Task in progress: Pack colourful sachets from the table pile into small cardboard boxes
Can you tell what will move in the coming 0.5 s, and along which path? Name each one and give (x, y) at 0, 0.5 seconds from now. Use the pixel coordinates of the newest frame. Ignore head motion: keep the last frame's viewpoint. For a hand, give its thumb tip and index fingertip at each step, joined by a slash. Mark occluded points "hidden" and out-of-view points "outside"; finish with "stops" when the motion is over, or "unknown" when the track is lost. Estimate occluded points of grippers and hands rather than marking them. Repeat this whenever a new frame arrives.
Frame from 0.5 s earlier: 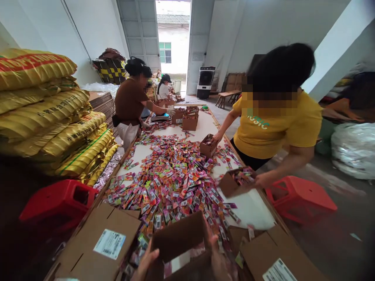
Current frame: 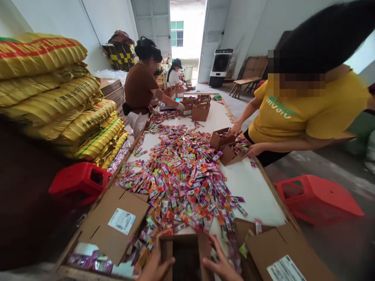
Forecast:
left hand: (171, 257)/(165, 232) outside/(168, 249)
right hand: (206, 259)/(203, 235) (203, 256)/(198, 256)

